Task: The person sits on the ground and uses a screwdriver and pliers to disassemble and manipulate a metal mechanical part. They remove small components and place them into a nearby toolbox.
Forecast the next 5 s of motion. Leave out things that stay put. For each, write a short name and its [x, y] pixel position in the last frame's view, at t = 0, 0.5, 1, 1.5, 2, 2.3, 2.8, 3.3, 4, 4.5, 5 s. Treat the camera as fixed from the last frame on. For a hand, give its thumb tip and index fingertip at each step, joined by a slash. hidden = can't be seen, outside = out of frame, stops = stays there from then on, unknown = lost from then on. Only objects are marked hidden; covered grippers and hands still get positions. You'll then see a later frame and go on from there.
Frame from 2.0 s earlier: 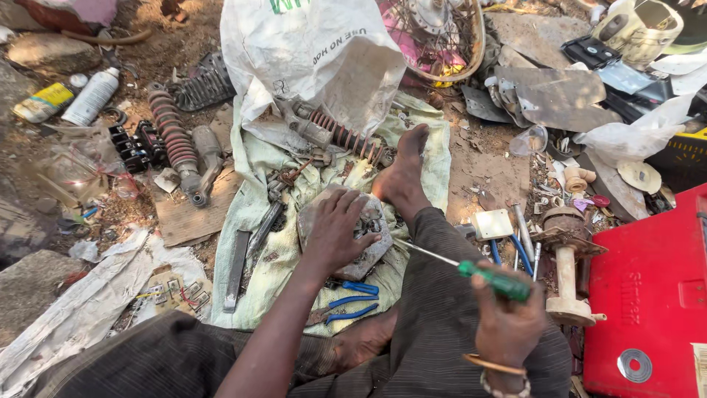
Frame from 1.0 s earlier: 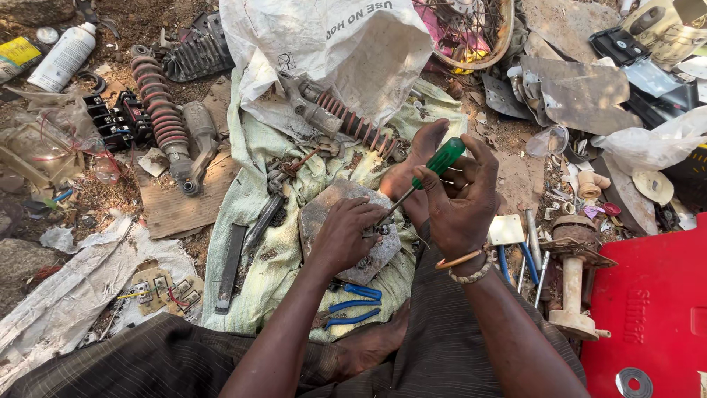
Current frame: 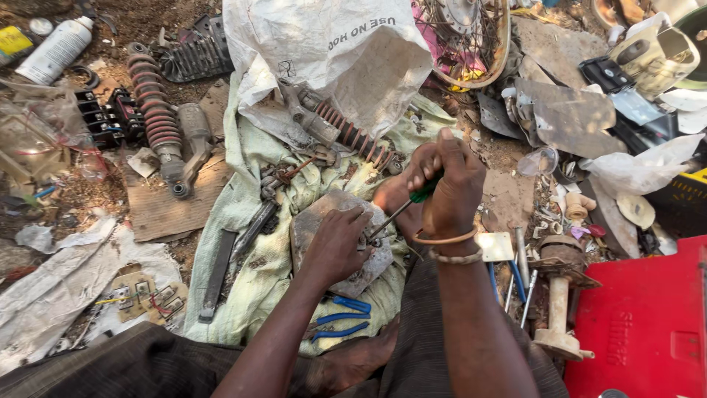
green-handled screwdriver: [413, 199] [414, 195] [417, 216] [429, 238] [418, 227] [417, 183] [400, 184] [399, 185] [403, 180] [458, 201] [502, 195]
grey metal carburetor body: [360, 239] [362, 239] [362, 241] [365, 252] [356, 244] [357, 239] [346, 240] [345, 236] [352, 243] [359, 255] [340, 246]
left hand: [377, 254]/[371, 217] [371, 250]/[372, 217] [375, 261]/[361, 229] [371, 267]/[378, 229] [368, 253]/[366, 236] [367, 245]/[365, 227] [366, 243]/[362, 226] [367, 241]/[362, 225] [367, 244]/[367, 229] [373, 248]/[368, 241] [353, 220]/[349, 215]
right hand: [460, 132]/[446, 167] [448, 145]/[443, 167] [431, 188]/[449, 189] [446, 217]/[467, 218] [434, 214]/[438, 184] [407, 184]/[416, 172] [388, 202]/[389, 186] [383, 206]/[382, 189] [385, 205]/[384, 189] [441, 204]/[441, 195] [482, 198]/[482, 191]

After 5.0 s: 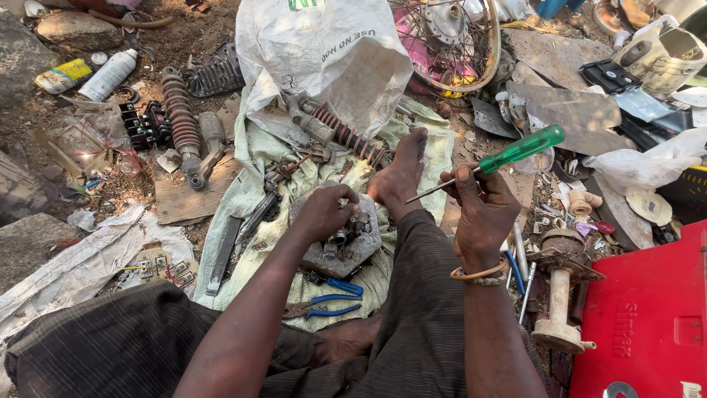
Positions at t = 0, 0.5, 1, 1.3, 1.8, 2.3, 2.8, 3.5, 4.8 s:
green-handled screwdriver: [482, 168] [457, 199] [482, 212] [479, 208] [439, 233] [425, 209] [428, 208] [423, 195] [423, 209]
left hand: [354, 207]/[351, 203] outside [360, 242]/[313, 200] [359, 235]/[339, 214] [354, 264]/[356, 229] [374, 255]/[375, 225] [373, 256]/[374, 227] [369, 256]/[371, 218] [369, 256]/[365, 225]
right hand: [463, 171]/[464, 167] [443, 157]/[446, 158] [499, 179]/[485, 179] [520, 186]/[489, 194] [492, 192]/[468, 206] [483, 177]/[461, 193] [492, 180]/[466, 193] [480, 152]/[450, 173] [443, 211]/[455, 208]

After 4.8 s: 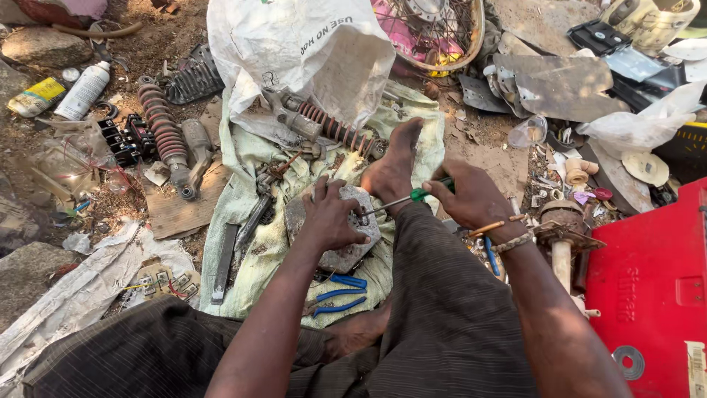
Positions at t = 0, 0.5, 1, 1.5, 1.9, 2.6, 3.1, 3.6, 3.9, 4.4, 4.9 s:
green-handled screwdriver: [413, 196] [411, 190] [413, 188] [408, 187] [402, 178] [403, 178] [405, 178] [427, 175] [461, 176] [461, 174] [444, 194]
grey metal carburetor body: [345, 219] [346, 220] [347, 221] [348, 221] [338, 224] [335, 223] [335, 222] [335, 224] [316, 230] [316, 241] [316, 241]
left hand: [365, 248]/[358, 217] [359, 227]/[356, 221] [360, 227]/[357, 223] [360, 229]/[355, 222] [353, 224]/[351, 219] [353, 223]/[351, 218] [353, 224]/[351, 221] [353, 224]/[353, 219] [359, 216]/[360, 222] [276, 256]/[295, 243] outside
right hand: [433, 196]/[445, 192] [395, 193]/[407, 182] [390, 197]/[397, 183] [382, 200]/[389, 186] [379, 194]/[385, 181] [379, 195]/[384, 182] [381, 194]/[387, 183] [405, 186]/[408, 175] [434, 178]/[439, 171] [439, 184]/[442, 179] [455, 194]/[460, 188]

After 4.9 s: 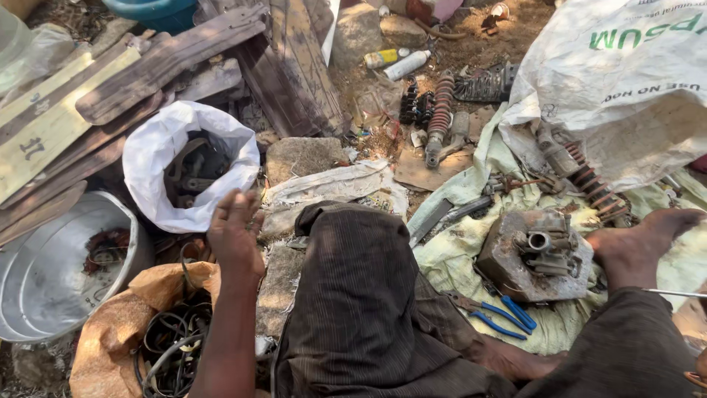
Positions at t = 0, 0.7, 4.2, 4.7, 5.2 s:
green-handled screwdriver: [678, 294] outside [498, 318] stops
grey metal carburetor body: [544, 248] [553, 234] hidden hidden [559, 264]
left hand: [239, 198]/[238, 191] [538, 263]/[530, 208] unknown
right hand: [695, 301]/[706, 300] outside outside outside outside

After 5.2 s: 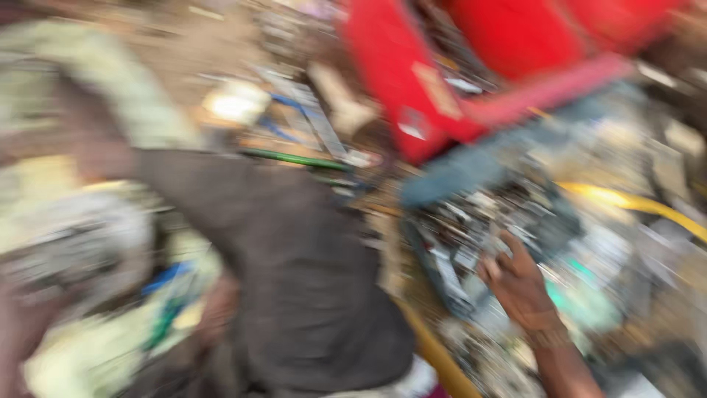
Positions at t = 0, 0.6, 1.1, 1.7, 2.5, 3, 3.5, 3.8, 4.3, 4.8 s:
grey metal carburetor body: [61, 260] [59, 262] [69, 258] [63, 261] [60, 256] [46, 248] [49, 257] [51, 263] [67, 252] [66, 241]
small silver wrench: hidden [118, 298] [103, 301] [121, 279] hidden hidden hidden [20, 270] [128, 228] [138, 243]
left hand: [96, 273]/[37, 234] [80, 292]/[11, 248] [88, 285]/[21, 242] [77, 284]/[16, 244] [0, 236]/[13, 233] outside/[6, 243] outside/[6, 247] outside/[20, 246] [51, 246]/[48, 233] [53, 231]/[49, 227]
right hand: [491, 261]/[488, 237] [125, 303]/[119, 314] [110, 310]/[101, 318] [111, 287]/[116, 275] [64, 241]/[101, 229] [56, 157]/[94, 186] outside [2, 322]/[26, 305] [125, 232]/[132, 229] [166, 262]/[174, 255]

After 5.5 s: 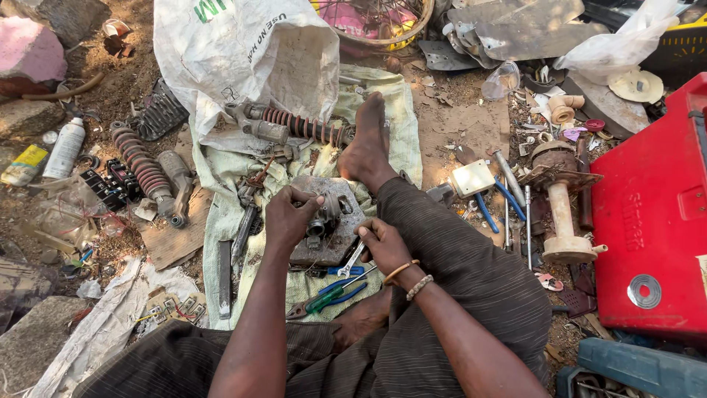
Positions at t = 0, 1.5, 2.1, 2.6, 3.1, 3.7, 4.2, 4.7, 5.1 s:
grey metal carburetor body: [320, 217] [309, 219] [309, 219] [325, 211] [324, 214] [317, 235] [317, 236] [308, 243] [325, 234]
small silver wrench: [356, 253] [355, 259] [369, 254] [375, 252] hidden hidden hidden hidden hidden
left hand: [320, 199]/[308, 203] [248, 246]/[244, 248] [114, 350]/[85, 346] [325, 214]/[312, 195] [324, 210]/[312, 192] [311, 242]/[303, 220] [303, 254]/[300, 225] [281, 244]/[283, 237] outside
right hand: [362, 229]/[358, 233] [361, 235]/[360, 236] [374, 228]/[371, 227] [369, 224]/[364, 227] [348, 235]/[352, 216] [311, 270]/[331, 206] [311, 275]/[328, 208] [311, 281]/[319, 215] [316, 272]/[338, 207]

